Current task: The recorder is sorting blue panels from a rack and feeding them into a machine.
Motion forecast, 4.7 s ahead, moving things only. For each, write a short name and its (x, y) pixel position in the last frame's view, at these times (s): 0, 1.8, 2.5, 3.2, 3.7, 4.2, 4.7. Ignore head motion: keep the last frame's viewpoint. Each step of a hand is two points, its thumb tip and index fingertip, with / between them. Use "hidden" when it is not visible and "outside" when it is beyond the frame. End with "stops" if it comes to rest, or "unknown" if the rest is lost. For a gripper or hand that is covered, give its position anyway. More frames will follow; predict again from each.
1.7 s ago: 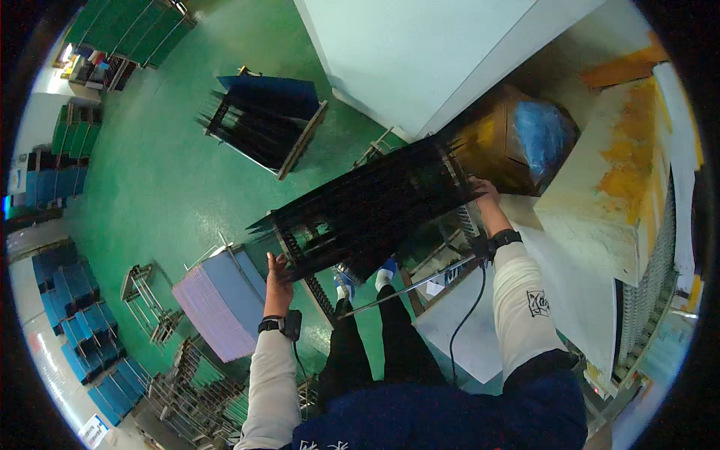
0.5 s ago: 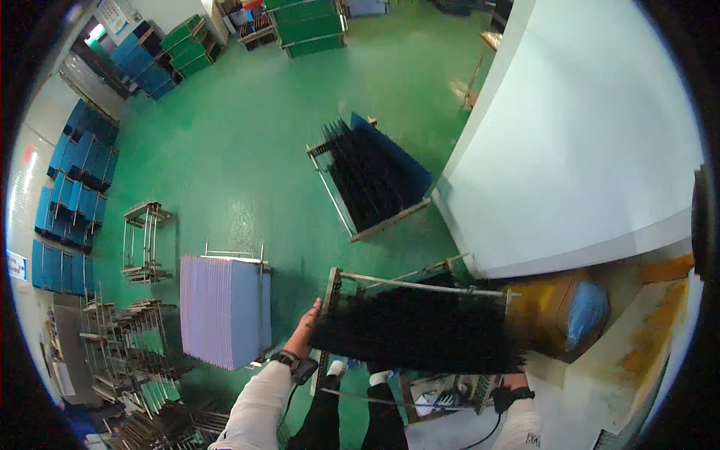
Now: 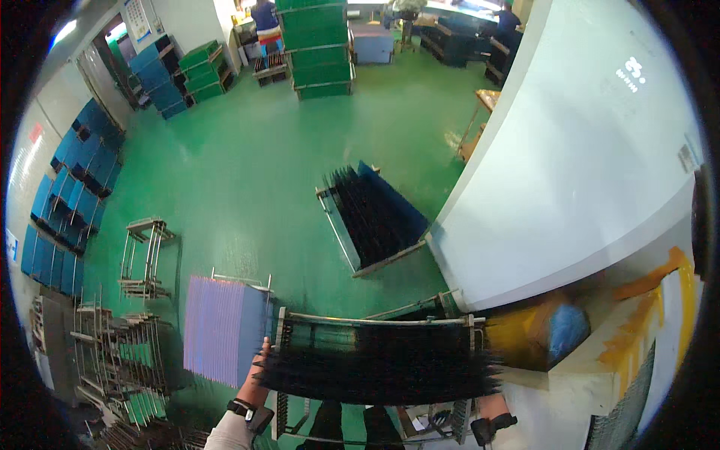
stack of dark blue panels: (379, 369) outside outside outside stops
left hand: (261, 343)/(278, 351) (470, 444)/(469, 444) (450, 442)/(441, 434) outside/(294, 449) outside outside outside
right hand: (474, 395)/(469, 395) outside outside outside outside outside unknown

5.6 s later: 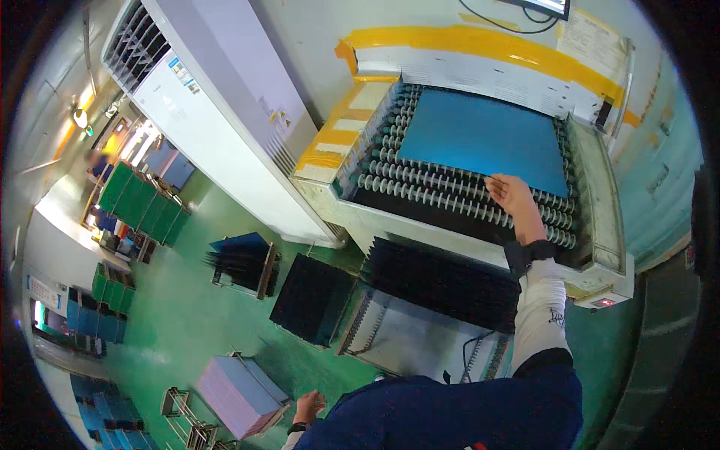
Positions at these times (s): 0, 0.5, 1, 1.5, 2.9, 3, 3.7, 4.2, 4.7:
blue panel: (486, 137) (485, 132) (476, 123) stops
left hand: (314, 391)/(318, 393) (317, 398)/(320, 400) (328, 405)/(332, 404) (331, 392)/(333, 385) (147, 354)/(152, 317) (145, 356)/(150, 316) (180, 353)/(163, 305) (202, 353)/(170, 327) (195, 329)/(200, 344)
right hand: (499, 173)/(494, 174) (475, 170)/(484, 154) (475, 174)/(481, 161) (444, 310)/(443, 299) (448, 308)/(452, 299) (453, 307)/(456, 297) (450, 313)/(458, 299) (445, 313)/(454, 300) (443, 309)/(454, 301)

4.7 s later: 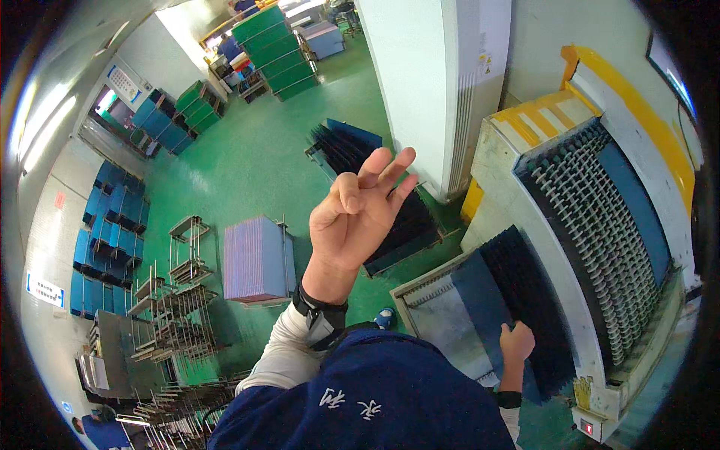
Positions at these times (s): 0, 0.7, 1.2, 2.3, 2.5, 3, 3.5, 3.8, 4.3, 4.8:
blue panel: (486, 315) (482, 315) (480, 315) (584, 295) (600, 296) (615, 261) (620, 244) (622, 238) (623, 235) (621, 231)
left hand: (350, 195)/(344, 216) (301, 194)/(297, 216) (247, 206)/(243, 222) (292, 197)/(284, 207) (302, 195)/(292, 206) (292, 204)/(281, 219) (305, 206)/(291, 220) (305, 209)/(293, 224) (311, 212)/(299, 224) (300, 221)/(292, 231)
right hand: (505, 327)/(516, 328) (508, 326)/(521, 325) (509, 332)/(521, 330) (599, 377)/(597, 369) (604, 364)/(602, 357) (609, 304)/(608, 300) (600, 277)/(600, 274) (589, 268)/(602, 258) (594, 259)/(606, 250) unknown

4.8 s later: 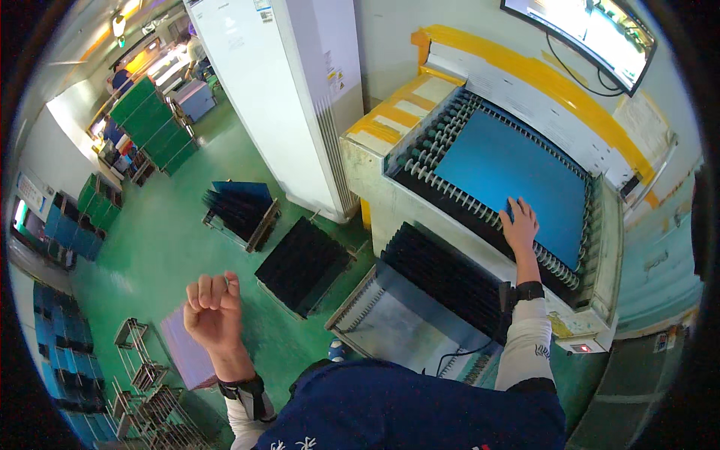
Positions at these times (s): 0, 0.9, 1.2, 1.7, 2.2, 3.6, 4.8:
blue panel: (511, 176) (489, 169) stops
blue panel: hidden (413, 301) (418, 307) (423, 301) (430, 303) (425, 297) (425, 297)
left hand: (197, 301)/(196, 311) (199, 287)/(201, 287) (205, 289)/(206, 292) (223, 295)/(222, 296) (270, 294)/(272, 293) (251, 405)/(259, 404) (253, 405)/(255, 404)

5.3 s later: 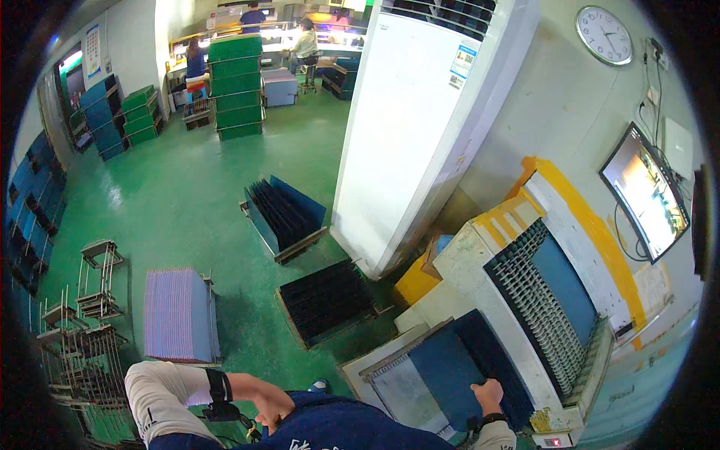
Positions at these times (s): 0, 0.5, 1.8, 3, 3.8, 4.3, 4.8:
blue panel: (450, 373) (449, 374) (450, 375) (447, 373) (438, 348) hidden hidden
left hand: (265, 426)/(265, 425) (264, 423)/(267, 423) (270, 424)/(271, 423) (290, 412)/(291, 410) unknown
right hand: (472, 388)/(483, 385) (472, 388)/(484, 386) (473, 389)/(486, 385) (472, 386)/(485, 384) outside/(548, 447) unknown

